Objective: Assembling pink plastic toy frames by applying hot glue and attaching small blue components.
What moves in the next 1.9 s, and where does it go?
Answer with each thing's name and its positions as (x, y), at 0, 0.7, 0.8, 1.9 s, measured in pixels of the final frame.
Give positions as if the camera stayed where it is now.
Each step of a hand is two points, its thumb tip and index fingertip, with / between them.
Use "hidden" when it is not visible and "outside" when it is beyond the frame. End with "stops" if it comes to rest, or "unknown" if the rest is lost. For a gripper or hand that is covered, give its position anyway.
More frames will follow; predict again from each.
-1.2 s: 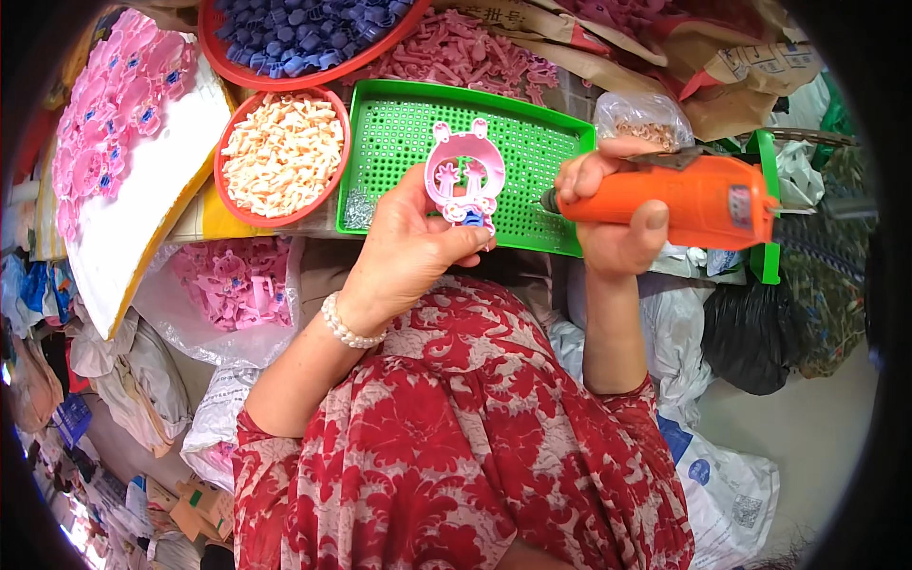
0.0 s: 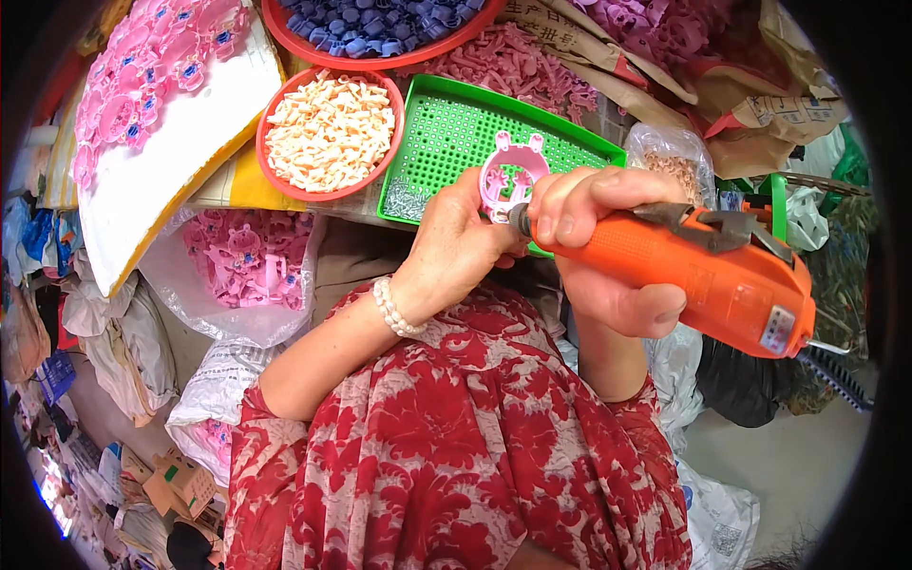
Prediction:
pink plastic toy frame: (513, 177) (286, 230) (269, 233) (117, 140)
orange electric screwdriver: (677, 271) (695, 282) (693, 278) (662, 216)
left hand: (523, 234)/(521, 191) (312, 252)/(283, 208) (290, 256)/(261, 216) (130, 127)/(132, 142)
right hand: (690, 330)/(611, 175) (735, 335)/(673, 191) (730, 332)/(665, 188) (662, 245)/(611, 156)

